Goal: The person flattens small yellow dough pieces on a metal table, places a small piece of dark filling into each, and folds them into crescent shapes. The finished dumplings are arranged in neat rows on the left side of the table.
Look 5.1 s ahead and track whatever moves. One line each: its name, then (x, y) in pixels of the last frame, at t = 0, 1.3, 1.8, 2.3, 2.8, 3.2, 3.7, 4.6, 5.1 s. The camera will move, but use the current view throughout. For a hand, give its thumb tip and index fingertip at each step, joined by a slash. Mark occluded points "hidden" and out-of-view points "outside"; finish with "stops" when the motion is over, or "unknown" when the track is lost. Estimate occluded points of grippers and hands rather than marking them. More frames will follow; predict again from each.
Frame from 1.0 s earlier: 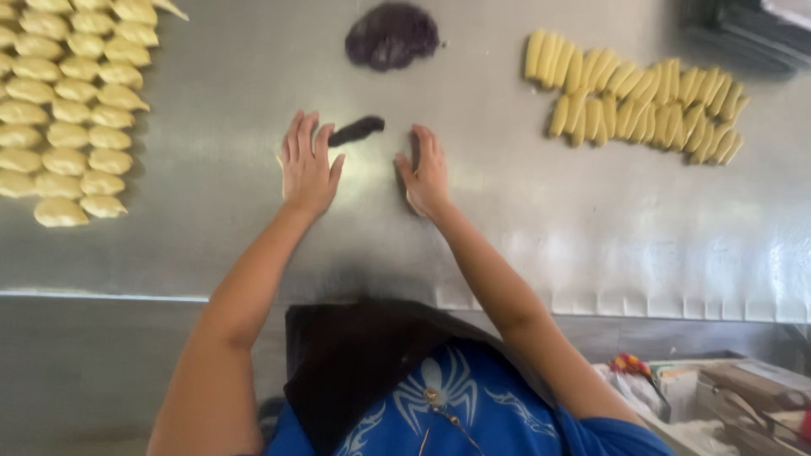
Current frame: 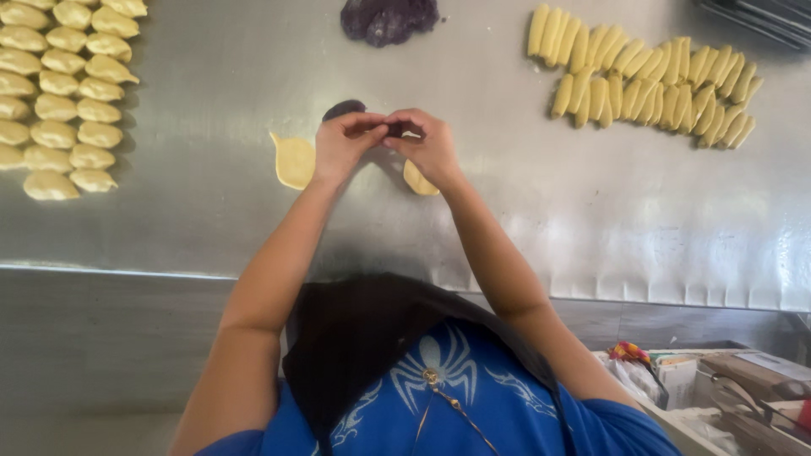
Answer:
yellow dough piece: (294, 161) (294, 147) (297, 136) (295, 148) (297, 146) (298, 145) (274, 131) (302, 172) (304, 136)
yellow dough piece: (421, 177) (414, 158) (410, 147) (413, 149) (415, 152) (418, 154) (417, 123) (416, 177) (424, 135)
dark purple filling strip: (347, 114) (342, 82) stops
left hand: (385, 131)/(384, 120) (331, 102)/(317, 74) (297, 152)/(296, 132) (304, 106)/(293, 89) (326, 103)/(309, 109) (344, 149)/(308, 101) (332, 97)/(275, 48) (358, 222)/(325, 162) (361, 158)/(333, 87)
right hand: (388, 139)/(388, 121) (386, 114)/(401, 80) (424, 159)/(411, 143) (402, 127)/(406, 127) (390, 117)/(410, 132) (390, 152)/(409, 107) (377, 75)/(403, 39) (377, 224)/(399, 176) (386, 127)/(414, 85)

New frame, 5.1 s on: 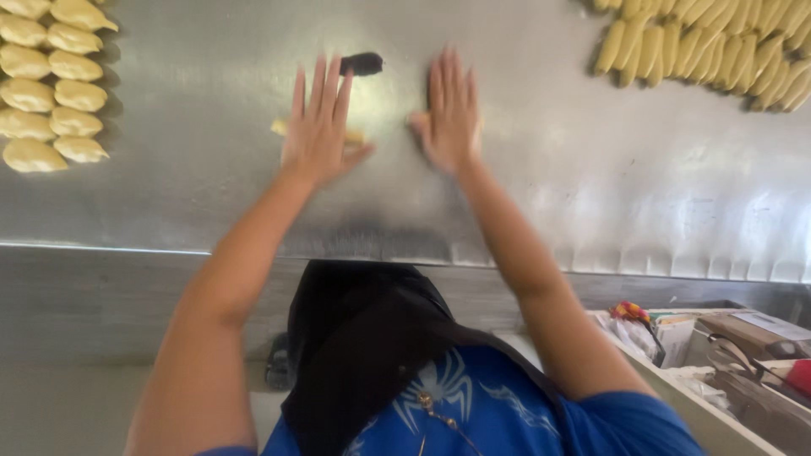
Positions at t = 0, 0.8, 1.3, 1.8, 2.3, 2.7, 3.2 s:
yellow dough piece: (317, 132) (542, 115) (631, 34) (631, 34) (631, 34) (631, 34) hidden
yellow dough piece: (450, 123) (550, 119) (643, 41) (643, 41) (643, 41) (643, 41) hidden
yellow dough piece: hidden hidden hidden outside outside (290, 59) (307, 101)
yellow dough piece: hidden hidden hidden outside outside (456, 88) (425, 122)
left hand: (379, 146)/(346, 66) (465, 186)/(460, 147) (424, 147)/(420, 119) outside outside (288, 85)/(290, 68) (324, 145)/(316, 123)
right hand: (406, 109)/(437, 59) (538, 131)/(537, 116) (460, 107)/(466, 83) outside outside (453, 97)/(472, 81) (447, 110)/(445, 90)

